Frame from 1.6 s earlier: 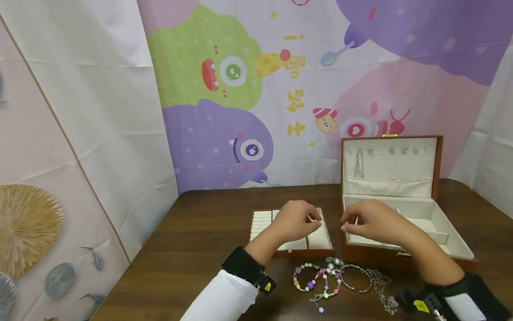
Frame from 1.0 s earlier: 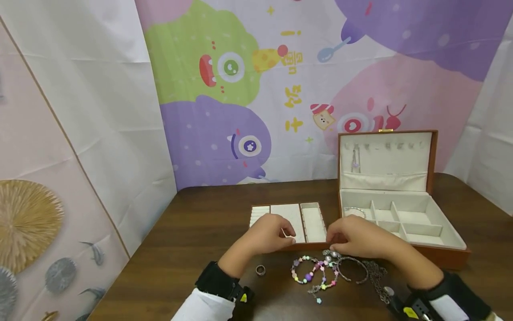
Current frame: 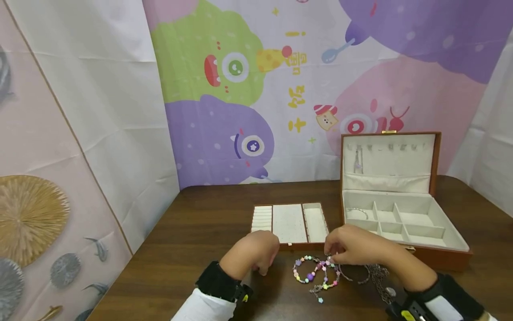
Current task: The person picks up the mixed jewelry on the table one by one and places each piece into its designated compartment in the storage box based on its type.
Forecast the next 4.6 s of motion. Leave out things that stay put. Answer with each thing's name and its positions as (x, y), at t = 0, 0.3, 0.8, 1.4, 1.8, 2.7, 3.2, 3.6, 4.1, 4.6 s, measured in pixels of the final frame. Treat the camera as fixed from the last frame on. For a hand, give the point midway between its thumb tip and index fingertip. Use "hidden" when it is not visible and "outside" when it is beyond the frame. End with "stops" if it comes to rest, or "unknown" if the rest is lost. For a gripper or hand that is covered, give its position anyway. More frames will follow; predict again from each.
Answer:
left hand: (261, 264) (260, 252) (257, 233) (259, 232) (259, 234) (256, 229) (257, 232) (258, 232) (258, 232) (270, 234)
right hand: (323, 253) (318, 246) (307, 237) (312, 239) (312, 240) (311, 240) (311, 240) (311, 240) (312, 238) (308, 265)

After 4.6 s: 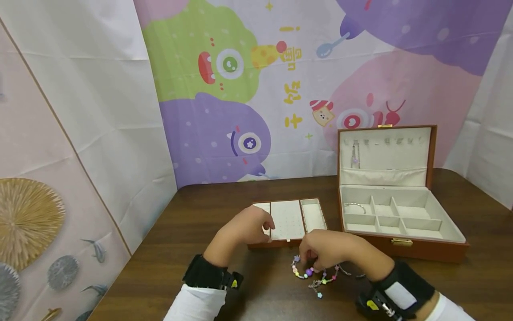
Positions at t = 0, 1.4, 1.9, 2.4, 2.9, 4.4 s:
colorful beaded necklace: (313, 272) (316, 239) (319, 223) (298, 211) (273, 221) (333, 240)
left hand: (268, 232) (288, 231) (301, 230) (273, 192) (269, 185) (303, 219)
right hand: (306, 261) (305, 208) (315, 188) (308, 198) (291, 218) (322, 197)

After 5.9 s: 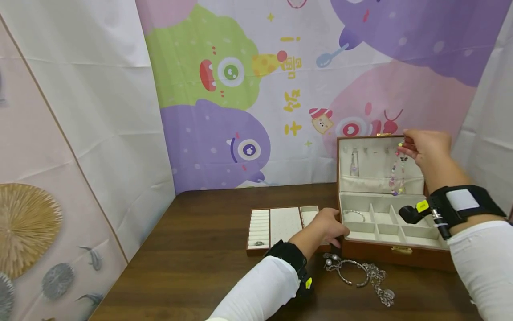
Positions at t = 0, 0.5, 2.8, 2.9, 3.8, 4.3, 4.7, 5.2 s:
colorful beaded necklace: (398, 169) (387, 175) hidden hidden (394, 166) (396, 165) (388, 165) (387, 170)
left hand: (338, 220) (339, 220) (338, 221) (338, 221) (363, 188) (367, 182) (365, 183) (363, 187)

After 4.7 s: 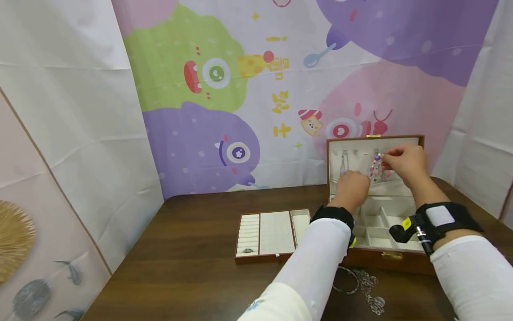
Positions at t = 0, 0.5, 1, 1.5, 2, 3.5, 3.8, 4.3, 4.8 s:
colorful beaded necklace: (377, 168) (377, 173) (384, 163) (384, 159) (384, 166) stops
pearl earring: (317, 268) (317, 268) (317, 268) (317, 268) (317, 268) (317, 268) (316, 268) (303, 248) (290, 229)
left hand: (355, 185) (353, 190) (351, 192) (347, 190) (338, 199) (270, 228) (245, 219) (238, 227) (237, 228)
right hand: (373, 156) (364, 166) (368, 169) (365, 174) (348, 189) (309, 252) (307, 263) (305, 264) (283, 229)

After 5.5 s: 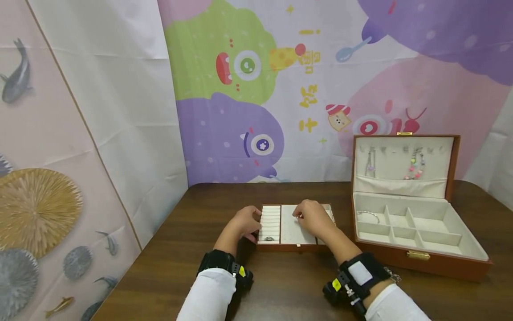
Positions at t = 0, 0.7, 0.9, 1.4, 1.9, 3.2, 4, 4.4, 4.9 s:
right hand: (293, 214) (292, 218) (296, 218) (326, 240) (329, 246) (291, 203) (290, 207) (295, 205) (304, 212)

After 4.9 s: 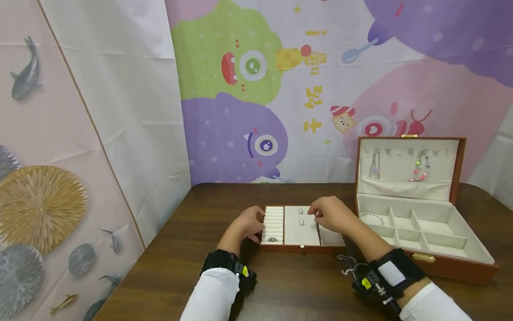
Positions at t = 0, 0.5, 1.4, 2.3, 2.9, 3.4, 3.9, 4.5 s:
silver bangle: (365, 275) (365, 275) (370, 279) (357, 251) (348, 230) (340, 214) (344, 229) (352, 232)
left hand: (263, 220) (263, 219) (263, 219) (266, 209) (322, 212) (324, 209) (329, 215) (336, 218)
right hand: (308, 213) (319, 230) (351, 273) (358, 260) (348, 231) (348, 212) (340, 207) (343, 214)

